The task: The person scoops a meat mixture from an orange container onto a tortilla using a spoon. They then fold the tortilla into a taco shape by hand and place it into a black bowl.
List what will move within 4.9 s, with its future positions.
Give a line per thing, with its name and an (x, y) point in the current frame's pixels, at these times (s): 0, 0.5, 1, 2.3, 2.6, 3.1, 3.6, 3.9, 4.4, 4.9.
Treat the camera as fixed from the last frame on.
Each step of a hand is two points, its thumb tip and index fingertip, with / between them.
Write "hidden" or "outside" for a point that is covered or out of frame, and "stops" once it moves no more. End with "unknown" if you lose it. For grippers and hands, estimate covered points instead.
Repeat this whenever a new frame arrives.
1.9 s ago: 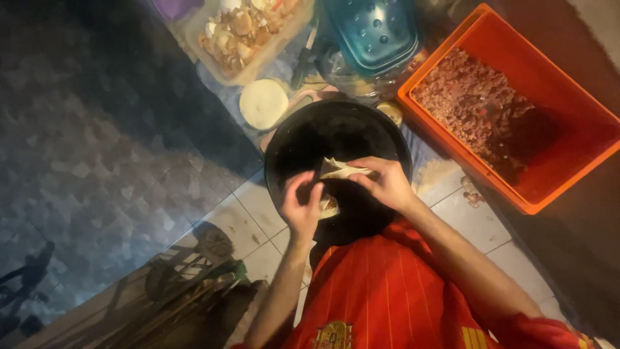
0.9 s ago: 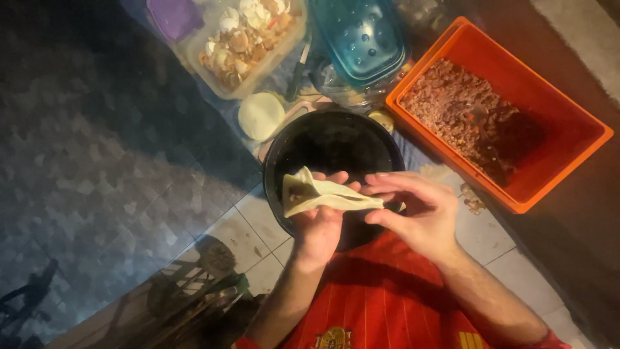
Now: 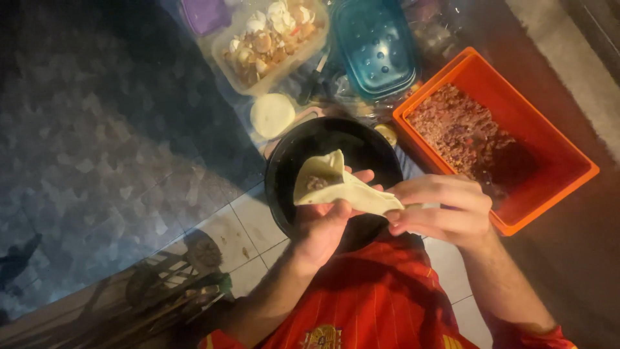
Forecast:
meat-filled tortilla: (337, 187) (334, 195) (335, 192) (339, 202) (335, 201) (344, 200) (348, 203) (349, 204) (342, 206) (338, 204)
left hand: (348, 207)/(350, 169) (351, 219)/(340, 177) (344, 209)/(339, 173) (352, 226)/(350, 188) (349, 224)/(349, 185) (350, 219)/(350, 172) (358, 226)/(361, 181) (360, 228)/(363, 182) (352, 230)/(358, 189) (348, 227)/(352, 185)
right hand: (389, 221)/(389, 220) (379, 221)/(388, 184) (380, 202)/(385, 202) (381, 216)/(386, 211) (387, 213)/(389, 206) (411, 226)/(403, 213) (403, 250)/(395, 233) (397, 238)/(412, 212) (394, 218)/(388, 209) (392, 211)/(389, 213)

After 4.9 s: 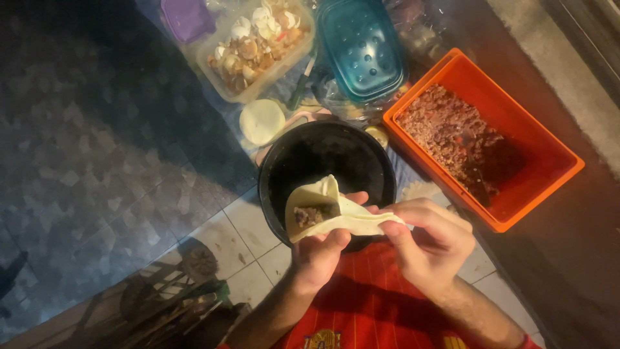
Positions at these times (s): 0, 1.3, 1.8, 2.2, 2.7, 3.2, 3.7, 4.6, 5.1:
meat-filled tortilla: (332, 213) (321, 190) (313, 192) (306, 197) (317, 202) (326, 205) (324, 206) (320, 202) (323, 208)
left hand: (344, 237)/(345, 192) (328, 211)/(328, 166) (332, 207)/(325, 171) (323, 216)/(319, 179) (343, 220)/(331, 180) (347, 224)/(339, 186) (341, 224)/(343, 184) (332, 216)/(328, 182) (334, 225)/(334, 187)
right hand: (387, 220)/(384, 220) (364, 197)/(365, 186) (349, 198)/(350, 196) (351, 208)/(341, 206) (339, 217)/(342, 200) (340, 223)/(353, 196) (346, 214)/(351, 193) (355, 230)/(349, 211) (376, 233)/(355, 216)

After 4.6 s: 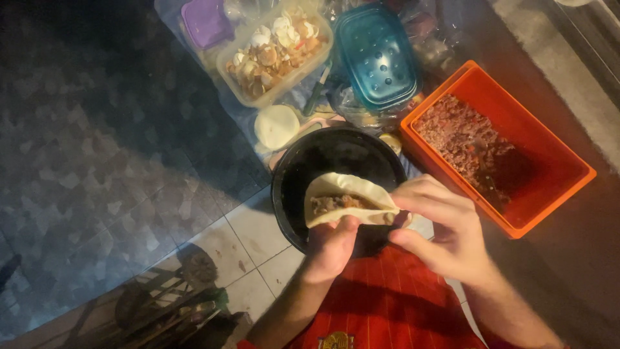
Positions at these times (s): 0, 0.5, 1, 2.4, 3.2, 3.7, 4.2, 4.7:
meat-filled tortilla: (349, 201) (353, 206) (357, 209) (361, 219) stops
left hand: (358, 215)/(353, 182) (362, 223)/(360, 188) (367, 229)/(371, 191) (377, 241)/(386, 207) (378, 241)/(383, 202) (375, 242)/(381, 204) (378, 243)/(386, 206) (379, 239)/(368, 198)
right hand: (389, 226)/(382, 208) (412, 229)/(389, 213) (402, 243)/(396, 213) (407, 249)/(396, 228) (397, 233)/(395, 219) (398, 239)/(388, 216) (398, 225)/(398, 216) (413, 220)/(390, 209)

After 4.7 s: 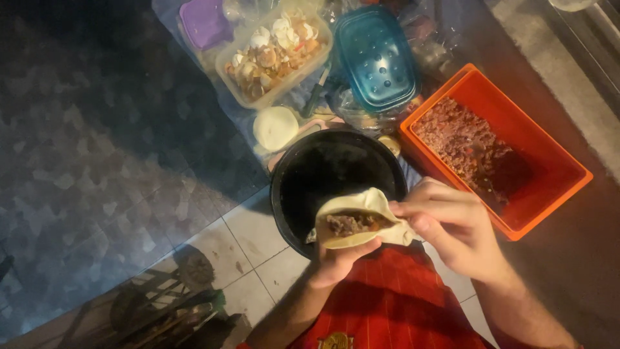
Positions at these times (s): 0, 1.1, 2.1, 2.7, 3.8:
meat-filled tortilla: (359, 221) (354, 222) (348, 195) hidden (358, 185)
left hand: (380, 241)/(368, 200) (382, 239)/(369, 204) (363, 212)/(352, 179) (348, 185)/(351, 178) (353, 181)/(356, 178)
right hand: (414, 223)/(390, 211) (384, 226)/(388, 219) (364, 199)/(362, 198) (351, 187)/(350, 184) (368, 178)/(365, 182)

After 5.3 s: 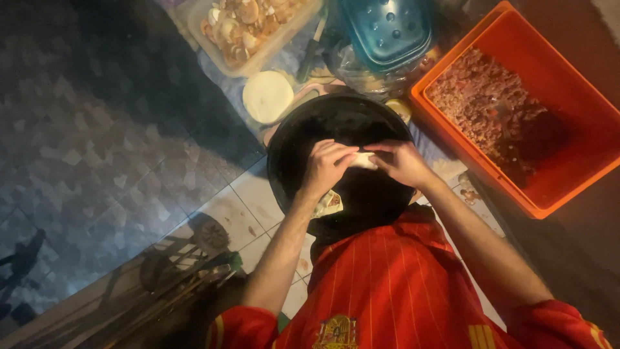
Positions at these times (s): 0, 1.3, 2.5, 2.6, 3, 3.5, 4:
meat-filled tortilla: (362, 160) (363, 161) (353, 158) (349, 158) (346, 157) (350, 158) (340, 158)
left hand: (355, 156)/(358, 149) (356, 156)/(358, 149) (347, 158)/(348, 141) (333, 154)/(334, 140) (332, 160)/(332, 153) (343, 159)/(344, 152) (336, 173)/(324, 161)
right hand: (371, 159)/(365, 149) (362, 157)/(359, 153) (358, 163)/(356, 151) (355, 164)/(353, 151) (347, 164)/(348, 155) (351, 165)/(351, 156) (343, 160)/(339, 147)

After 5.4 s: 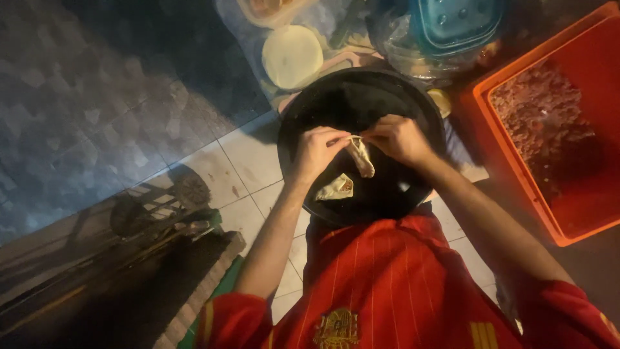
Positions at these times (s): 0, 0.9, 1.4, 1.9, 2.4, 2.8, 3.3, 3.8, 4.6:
left hand: (350, 141)/(351, 134) (344, 148)/(349, 139) (346, 145)/(350, 140) (337, 159)/(349, 136) (340, 164)/(348, 142) (338, 164)/(347, 142) (336, 157)/(350, 133) (331, 159)/(343, 135) (339, 168)/(346, 160)
right hand: (366, 140)/(368, 138) (368, 149)/(362, 142) (371, 150)/(365, 145) (387, 159)/(367, 143) (378, 163)/(360, 138) (379, 163)/(364, 136) (378, 158)/(362, 133) (372, 167)/(371, 138) (364, 167)/(370, 163)

